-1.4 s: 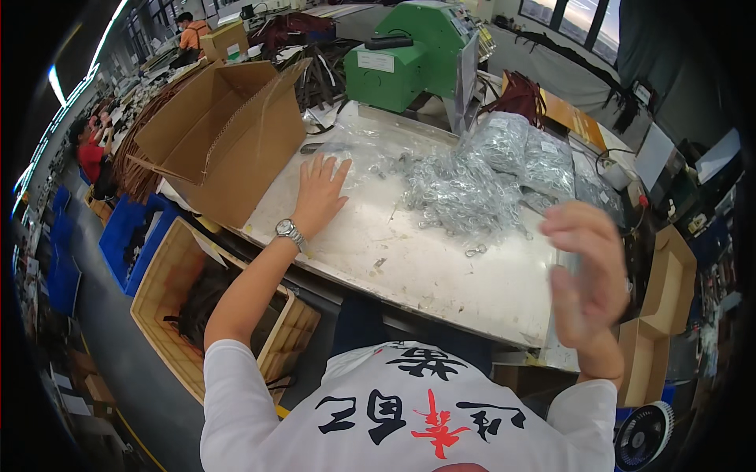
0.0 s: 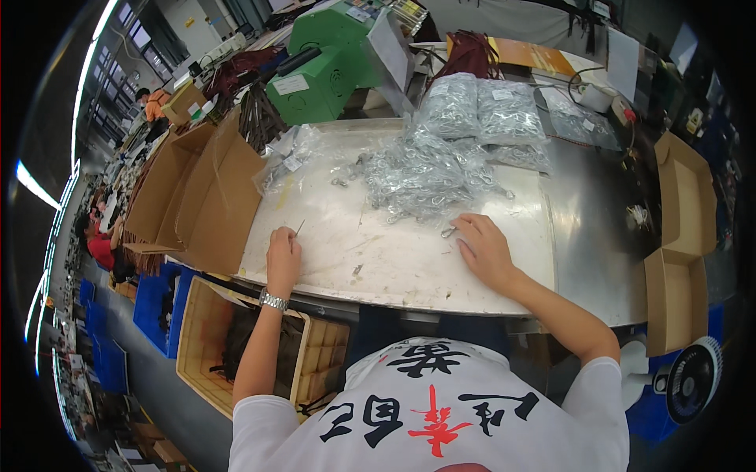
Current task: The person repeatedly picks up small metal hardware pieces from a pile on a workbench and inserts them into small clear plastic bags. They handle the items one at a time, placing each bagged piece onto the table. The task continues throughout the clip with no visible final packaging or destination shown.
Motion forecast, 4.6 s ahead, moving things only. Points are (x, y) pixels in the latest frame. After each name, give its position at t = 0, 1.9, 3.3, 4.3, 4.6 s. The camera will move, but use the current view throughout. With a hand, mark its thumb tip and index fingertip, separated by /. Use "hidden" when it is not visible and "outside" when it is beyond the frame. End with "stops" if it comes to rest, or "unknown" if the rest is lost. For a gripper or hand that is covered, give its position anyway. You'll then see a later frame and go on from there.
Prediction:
thin metal pick tool with brown cord: (298, 230) (451, 223) (424, 217) (420, 234) (424, 239)
left hand: (296, 243)/(295, 237) (455, 232)/(451, 233) (443, 222)/(444, 222) (442, 235)/(442, 221) (446, 239)/(448, 226)
right hand: (461, 244)/(456, 228) (462, 230)/(461, 233) (479, 207)/(466, 211) (479, 216)/(457, 224) (485, 216)/(465, 222)

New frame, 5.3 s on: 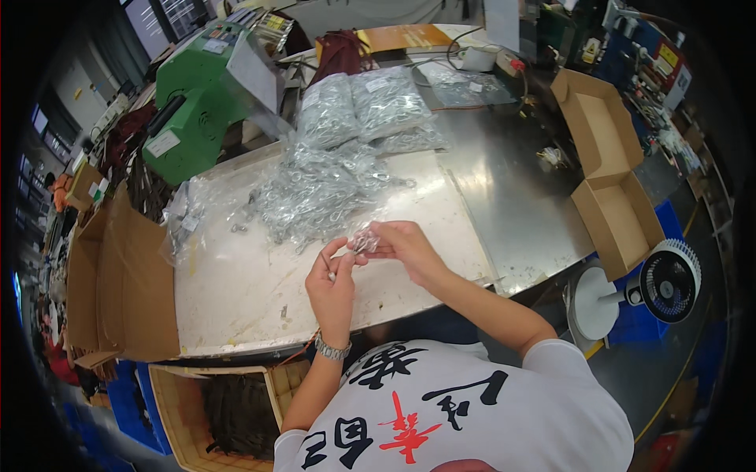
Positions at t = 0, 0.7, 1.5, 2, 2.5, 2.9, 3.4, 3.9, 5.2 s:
thin metal pick tool with brown cord: (330, 267) (330, 259) (295, 256) (382, 258) (373, 249) (360, 259) (348, 251) (313, 265) (342, 270)
metal snap hook with small clear bag: (361, 243) (377, 254) (369, 265) (379, 268) (451, 207) (456, 191) stops
metal snap hook with small clear bag: (404, 183) (404, 183) (404, 183) (404, 183) (404, 183) (393, 210) (374, 252) (370, 261) (364, 263)
left hand: (349, 253)/(347, 241) (357, 258)/(360, 250) (314, 252)/(327, 244) (373, 275)/(381, 255) (369, 258)/(377, 258) (362, 268)/(372, 270) (366, 245)/(367, 255) (339, 252)/(346, 254) (368, 273)/(373, 272)
right hand: (375, 223)/(359, 237) (377, 253)/(373, 269) (375, 263)/(375, 280) (386, 266)/(385, 279) (450, 211)/(454, 205) (403, 191)/(404, 183) (383, 255)/(386, 264) (387, 253)/(387, 258) (378, 237)/(365, 248)

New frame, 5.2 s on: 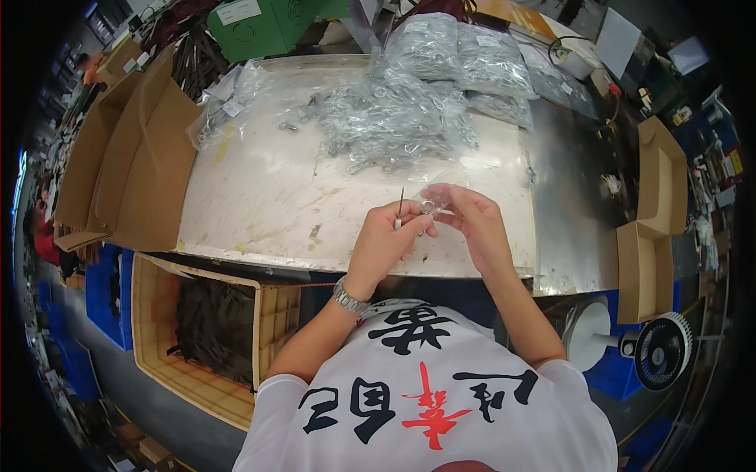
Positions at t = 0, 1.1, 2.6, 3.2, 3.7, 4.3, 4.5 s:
thin metal pick tool with brown cord: (400, 206) (380, 216) (389, 211) (368, 207) (393, 207) (418, 208) (417, 210)
metal snap hook with small clear bag: (428, 208) (428, 205) (427, 239) (428, 241) (429, 231) (516, 157) (514, 159)
left hand: (428, 219)/(431, 220) (412, 209)/(412, 201) (419, 224)/(428, 219) (403, 217)/(409, 209) (426, 240)/(440, 221) (419, 221)/(427, 222) (418, 223)/(425, 225)
right hand: (455, 187)/(435, 192) (454, 194)/(432, 202) (432, 236)/(415, 249) (437, 235)/(429, 252) (439, 237)/(433, 242) (509, 173)/(516, 155) (469, 142)/(472, 135)

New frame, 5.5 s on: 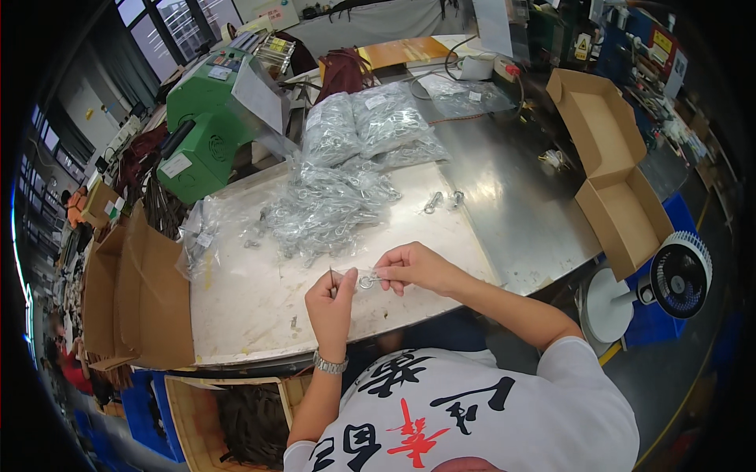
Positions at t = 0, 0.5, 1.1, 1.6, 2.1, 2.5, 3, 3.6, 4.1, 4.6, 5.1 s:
thin metal pick tool with brown cord: (332, 282) (340, 282) (335, 284) (346, 288) (348, 285) (348, 294) (356, 295) (329, 300) (348, 295) (328, 295) (344, 315)
metal snap hook with small clear bag: (367, 281) (366, 278) (369, 279) (372, 289) (371, 267) (370, 276) (367, 281) (351, 292) (364, 274) (372, 299) (373, 307)
left hand: (350, 273)/(348, 291) (356, 275)/(364, 287) (358, 281)/(364, 284) (366, 287)/(369, 288) (368, 278)/(366, 267) (371, 288)/(366, 266) (374, 292)/(369, 269) (356, 289)/(360, 285) (367, 282)/(356, 263) (359, 295)/(365, 282) (371, 306)/(372, 299)
right hand: (379, 273)/(376, 279) (384, 269)/(379, 270) (385, 283)/(378, 273) (387, 296)/(376, 283) (377, 258)/(369, 262) (379, 253)/(365, 265) (381, 260)/(367, 270) (384, 251)/(369, 262) (377, 262)/(361, 269) (375, 291)/(370, 306) (383, 299)/(376, 318)

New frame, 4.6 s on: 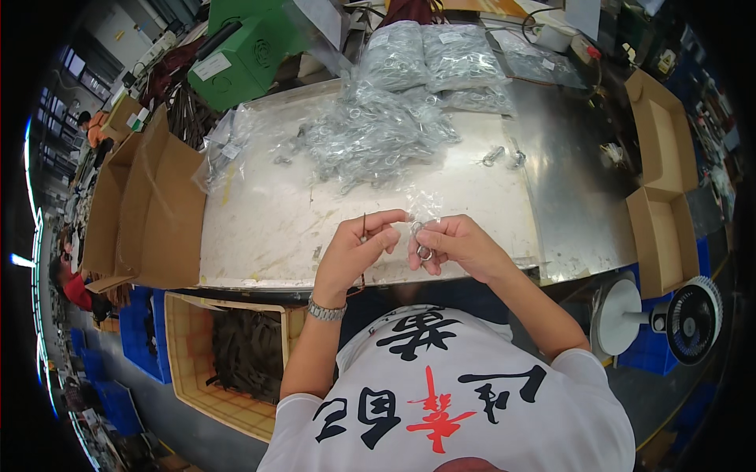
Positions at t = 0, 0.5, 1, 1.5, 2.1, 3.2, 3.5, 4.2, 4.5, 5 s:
thin metal pick tool with brown cord: (364, 228) (377, 254) (377, 213) (428, 222) (415, 211) (386, 196) (382, 212) (397, 224) (404, 234) (367, 234)
metal snap hook with small clear bag: (422, 243) (421, 253) (429, 235) (425, 234) hidden (518, 158) stops
metal snap hook with small clear bag: hidden hidden hidden hidden (453, 132) (415, 199) (420, 202) (427, 219) (428, 226) (401, 230)
left hand: (399, 234)/(408, 221) (410, 249)/(413, 242) (385, 232)/(396, 213) (420, 237)/(427, 216) (414, 223)/(423, 221) (402, 199)/(401, 204) (401, 209)/(410, 220) (416, 226)/(428, 230) (421, 238)/(427, 238) (398, 233)/(404, 230)
right hand: (420, 234)/(409, 249) (425, 244)/(412, 264) (436, 233)/(433, 248) (435, 237)/(433, 242) (458, 135)/(463, 128) (422, 197)/(418, 200) (429, 191)/(424, 196) (437, 185)/(425, 194) (434, 202)/(415, 209) (438, 195)/(419, 199)

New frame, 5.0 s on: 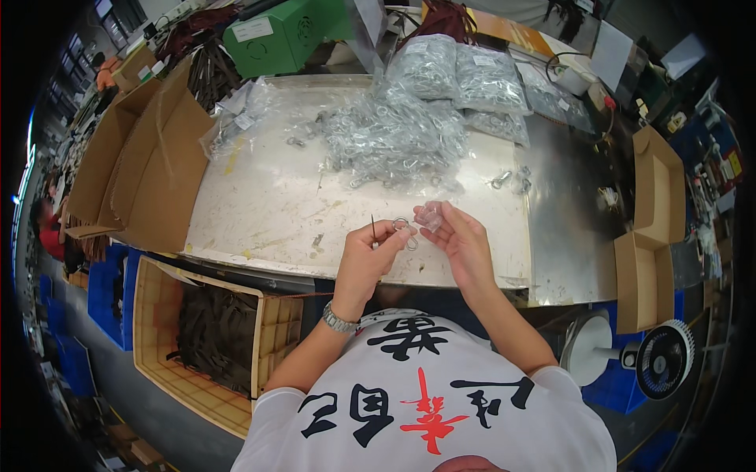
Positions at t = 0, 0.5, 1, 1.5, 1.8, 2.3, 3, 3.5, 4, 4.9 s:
thin metal pick tool with brown cord: (373, 230) (385, 234) (377, 224) (392, 237) (386, 249) (399, 239) (413, 228) (399, 223) stops
metal snap hook with small clear bag: (405, 232) (418, 223) (419, 246) (420, 247) (422, 262) (430, 252) (494, 194) (502, 185) stops
metal snap hook with small clear bag: (444, 183) (444, 183) (444, 183) (444, 183) (444, 183) (444, 183) (444, 183) (448, 198) (432, 230) (459, 217)
left hand: (404, 235)/(410, 233) (410, 230)/(403, 207) (403, 235)/(414, 225) (419, 242)/(416, 242) (416, 253)/(414, 249) (413, 253)/(430, 235) (416, 240)/(422, 234) (405, 233)/(412, 230) (417, 223)/(406, 235) (419, 221)/(422, 216)
right hand: (449, 206)/(428, 206) (436, 213)/(417, 211) (424, 238)/(422, 227) (423, 253)/(419, 257) (426, 258)/(419, 277) (431, 255)/(424, 265) (504, 202)/(503, 191) (451, 204)/(456, 200) (445, 224)/(450, 229) (458, 210)/(440, 213)

